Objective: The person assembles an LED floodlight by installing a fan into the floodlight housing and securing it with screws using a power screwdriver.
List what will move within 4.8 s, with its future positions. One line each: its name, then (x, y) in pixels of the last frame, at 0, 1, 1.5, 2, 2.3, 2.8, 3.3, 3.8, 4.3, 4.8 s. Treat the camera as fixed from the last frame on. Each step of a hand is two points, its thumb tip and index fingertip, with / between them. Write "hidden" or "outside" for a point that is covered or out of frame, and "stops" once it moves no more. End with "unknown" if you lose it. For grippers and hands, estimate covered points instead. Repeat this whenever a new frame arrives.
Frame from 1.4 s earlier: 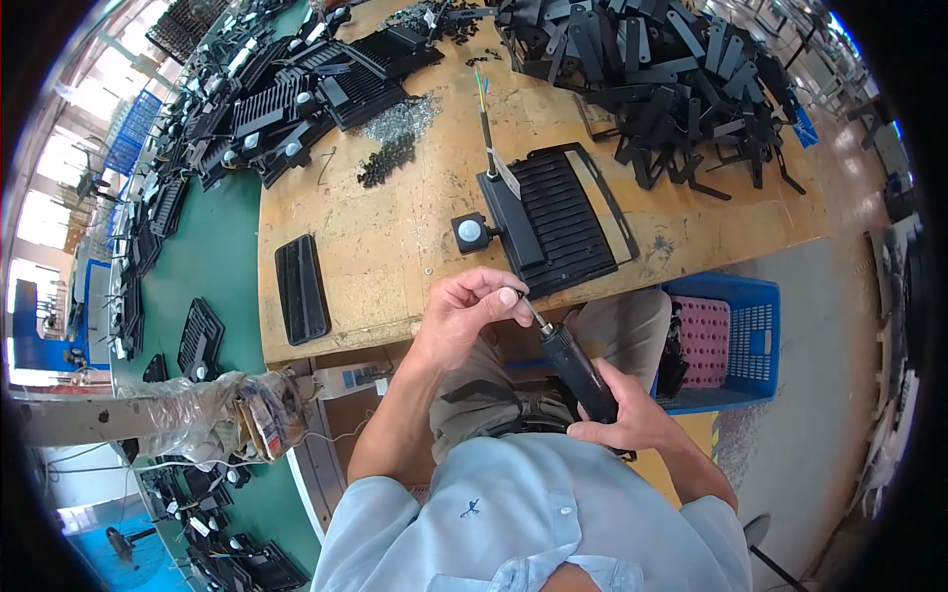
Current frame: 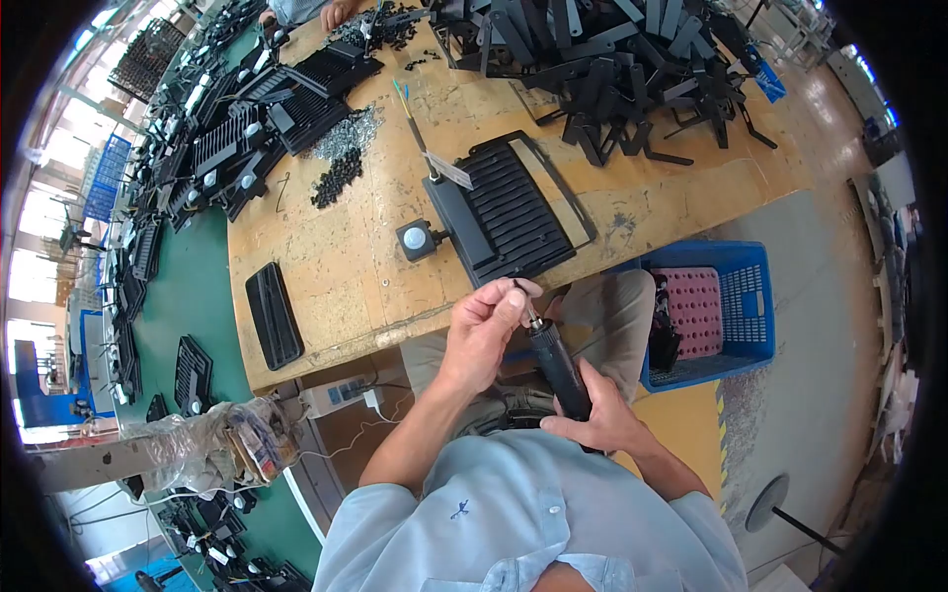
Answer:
black power screwdriver: (561, 373) (590, 368) (594, 370) (592, 368) (582, 355) (586, 351) (580, 355) (579, 353) (581, 347) (587, 346)
left hand: (520, 294)/(533, 291) (368, 280)/(364, 263) (382, 289)/(380, 285) (527, 274)/(528, 268) (530, 259)/(532, 253) (538, 258)/(539, 251) (534, 250)/(534, 246) (538, 257)/(538, 251) (540, 254)/(541, 246) (547, 251)/(546, 246)
right hand: (543, 428)/(555, 378) (572, 417)/(584, 382) (575, 418)/(590, 387) (575, 415)/(588, 385) (569, 405)/(583, 376) (576, 398)/(578, 367) (568, 403)/(581, 371) (567, 401)/(577, 369) (568, 395)/(573, 361) (576, 394)/(578, 358)

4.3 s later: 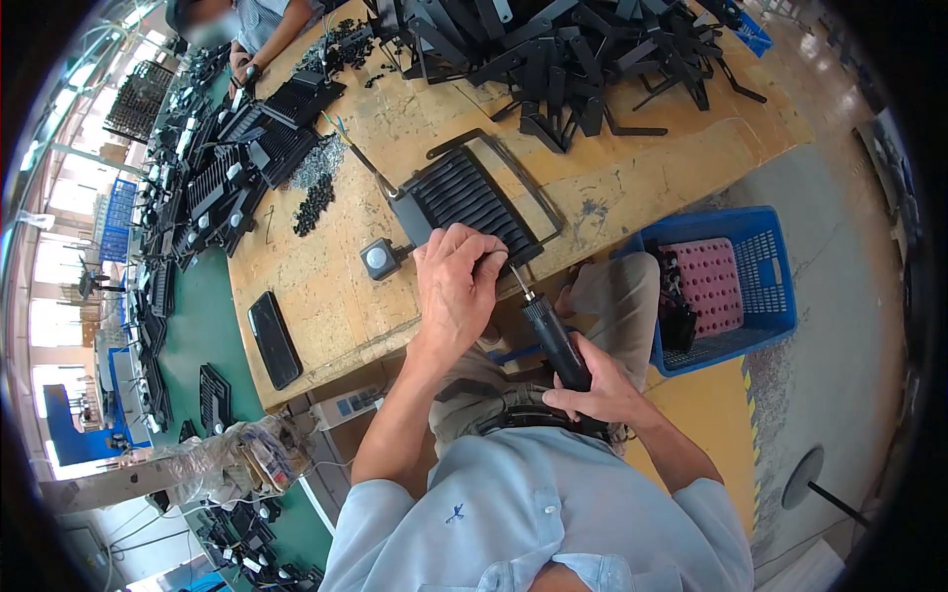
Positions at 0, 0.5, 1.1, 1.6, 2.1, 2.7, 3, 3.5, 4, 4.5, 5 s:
black power screwdriver: (557, 346) (563, 345) (549, 355) (541, 362) (541, 362) (541, 371) (540, 367) (542, 349) (572, 385) (570, 390) (573, 399)
black LED floodlight with sensor: (464, 212) (465, 211) (467, 212) (465, 215) (465, 216) (462, 217) (452, 216) (451, 213) (433, 236) (472, 254) (443, 208)
black U-shaped mounting bracket: (523, 176) (527, 176) (507, 182) (503, 182) (504, 181) (505, 180) (504, 178) hidden hidden hidden hidden
left hand: (498, 257)/(499, 249) (504, 253)/(503, 248) (494, 281)/(493, 271) (480, 292)/(479, 283) (475, 292)/(471, 287) (461, 294)/(464, 275) (461, 295)/(463, 274) (461, 293)/(464, 274) (377, 296)/(363, 258) (414, 317)/(450, 264) (337, 236)/(343, 221)
right hand: (544, 398)/(553, 360) (552, 396)/(556, 357) (537, 407)/(550, 351) (530, 413)/(541, 366) (531, 413)/(537, 366) (528, 417)/(525, 377) (522, 413)/(527, 370) (542, 393)/(554, 332) (557, 435)/(572, 399) (555, 434)/(571, 404) (583, 456)/(558, 395)

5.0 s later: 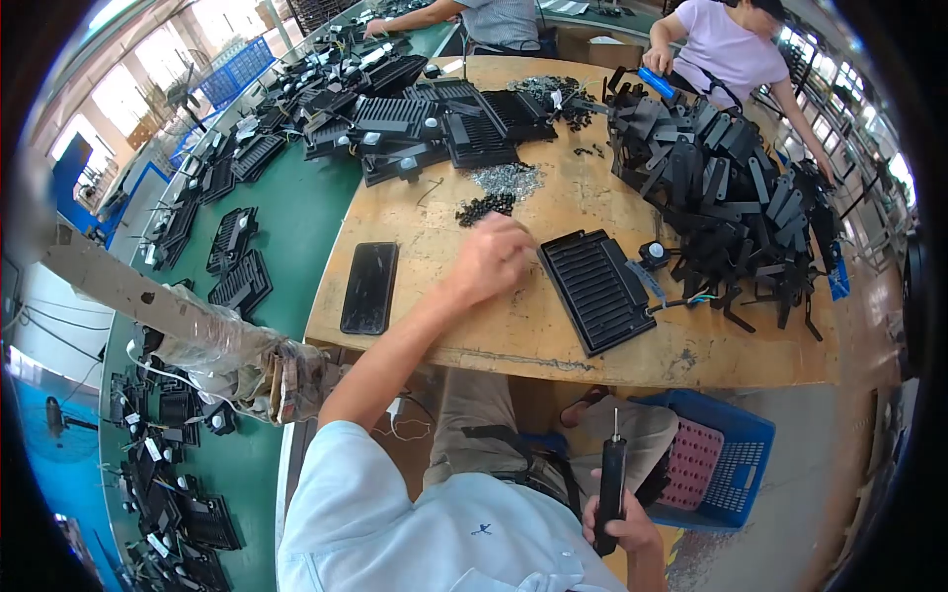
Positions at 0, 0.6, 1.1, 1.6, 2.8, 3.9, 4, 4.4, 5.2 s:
black power screwdriver: (612, 482) (587, 471) (588, 472) (599, 474) (598, 447) stops
left hand: (515, 253)/(528, 247) (459, 224)/(461, 221) (453, 216)/(467, 206) (516, 283)/(524, 271) (578, 350)/(585, 352) (526, 194)/(527, 189) (528, 193)/(528, 190) (519, 187)/(522, 182) (528, 194)/(525, 194)
right hand: (603, 527)/(594, 476) (566, 503)/(579, 483) (568, 502)/(579, 479) (573, 513)/(588, 484) (586, 487)/(577, 446) (566, 475)/(587, 454) stops

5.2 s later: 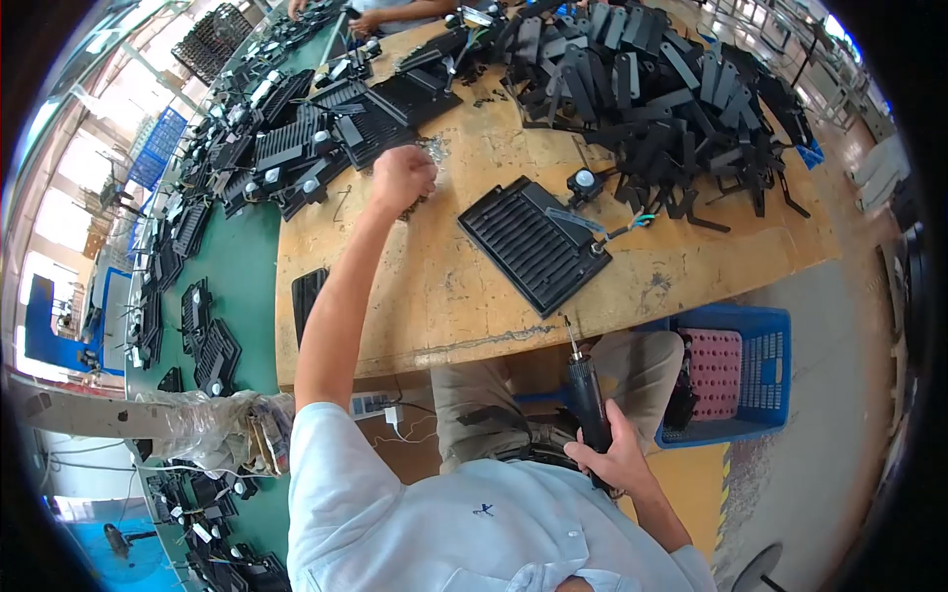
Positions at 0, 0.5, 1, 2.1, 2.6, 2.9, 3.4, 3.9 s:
black power screwdriver: (591, 407) (599, 401) (611, 392) (588, 413) (588, 411) (588, 409) (582, 406) (576, 409)
black LED floodlight with sensor: (533, 244) (533, 244) (541, 248) (521, 272) stops
left hand: (433, 169)/(431, 169) (448, 194)/(452, 200) (552, 231)/(551, 226) (526, 288)/(532, 287) (537, 310)/(537, 303) (538, 315)/(536, 310) (547, 314)/(543, 311) (552, 321)/(551, 318)
right hand: (565, 447)/(582, 418) (576, 441)/(592, 414) (586, 431)/(599, 404) (570, 456)/(583, 426) (571, 457)/(584, 424) (569, 454)/(580, 422) (565, 452)/(585, 409) (564, 455)/(573, 412)

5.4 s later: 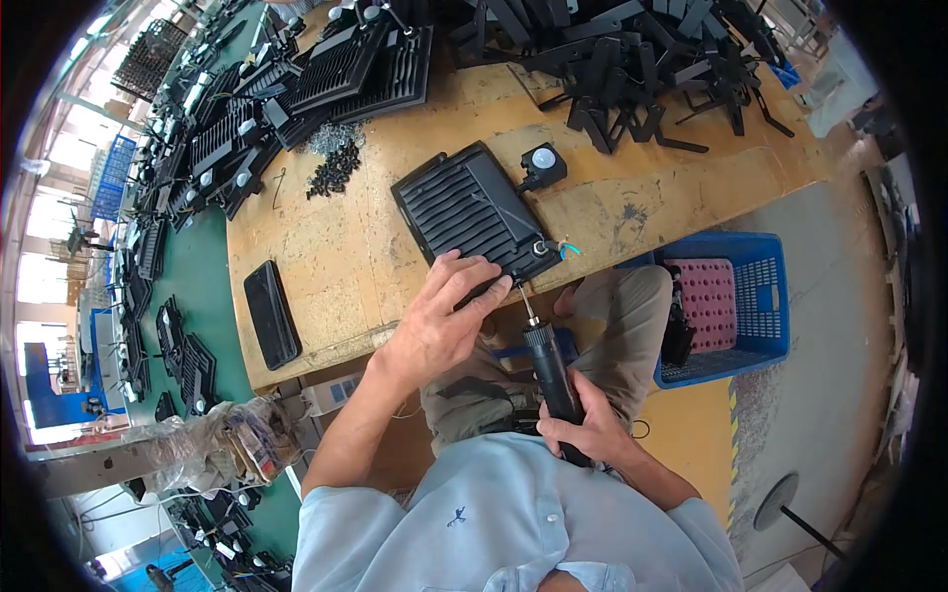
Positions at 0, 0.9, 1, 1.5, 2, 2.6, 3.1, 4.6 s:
black power screwdriver: (555, 380) (567, 378) (569, 377) (581, 373) (580, 362) (612, 388) (530, 390) (564, 364)
black LED floodlight with sensor: (474, 221) (473, 218) (470, 217) (467, 212) (463, 212) (442, 257) (328, 524) hidden
left hand: (483, 309)/(507, 286) (491, 298)/(505, 278) (492, 299)/(504, 277) (487, 295)/(501, 278) (483, 294)/(498, 277) (487, 345)/(480, 317) (359, 546)/(319, 531) (263, 399)/(249, 397)
right hand: (538, 426)/(541, 387) (547, 423)/(553, 385) (552, 422)/(558, 387) (566, 424)/(564, 378) (566, 419)/(565, 371) (599, 431)/(612, 375) (536, 431)/(525, 379) (565, 400)/(571, 369)

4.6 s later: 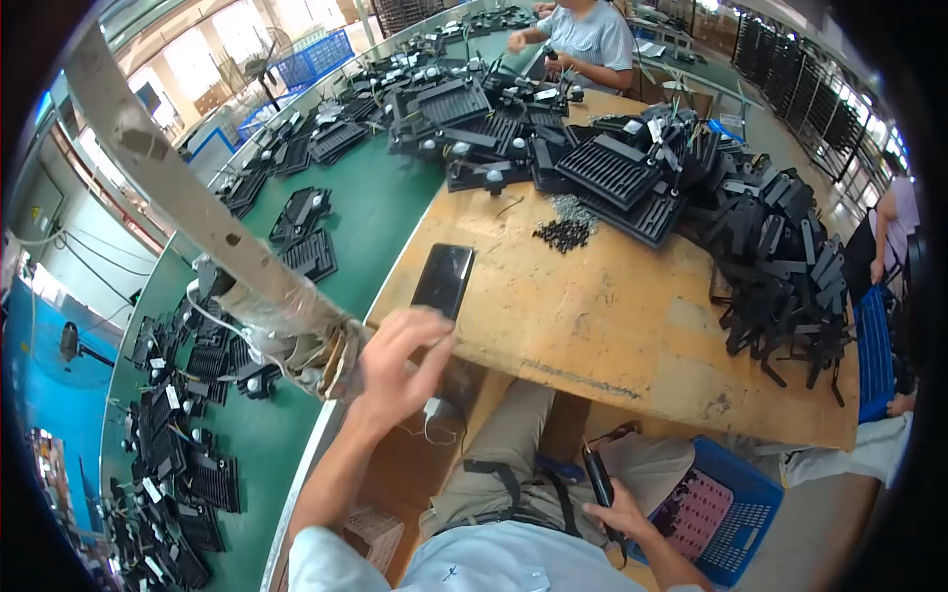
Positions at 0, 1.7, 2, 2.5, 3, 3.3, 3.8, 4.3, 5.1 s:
black power screwdriver: (600, 481) hidden hidden (611, 489) (623, 505) (628, 498) (630, 509) (636, 520) (638, 515)
black LED floodlight with sensor: (452, 104) (452, 104) (454, 111) hidden hidden hidden (531, 156) (626, 343) (677, 335)
left hand: (448, 340)/(446, 330) (383, 134)/(380, 134) (429, 95)/(417, 89) (448, 78)/(442, 70) (452, 78)/(443, 71) (421, 49)/(417, 52) (562, 79)/(570, 85) (653, 383)/(670, 378) (753, 243)/(748, 233)
right hand: (584, 506)/(600, 488) (601, 502)/(611, 502) (601, 504)/(613, 504) (591, 493)/(604, 495) (604, 503)/(615, 504) (605, 502)/(620, 501) (611, 517)/(622, 511) (619, 523)/(629, 515) (623, 520)/(630, 512)

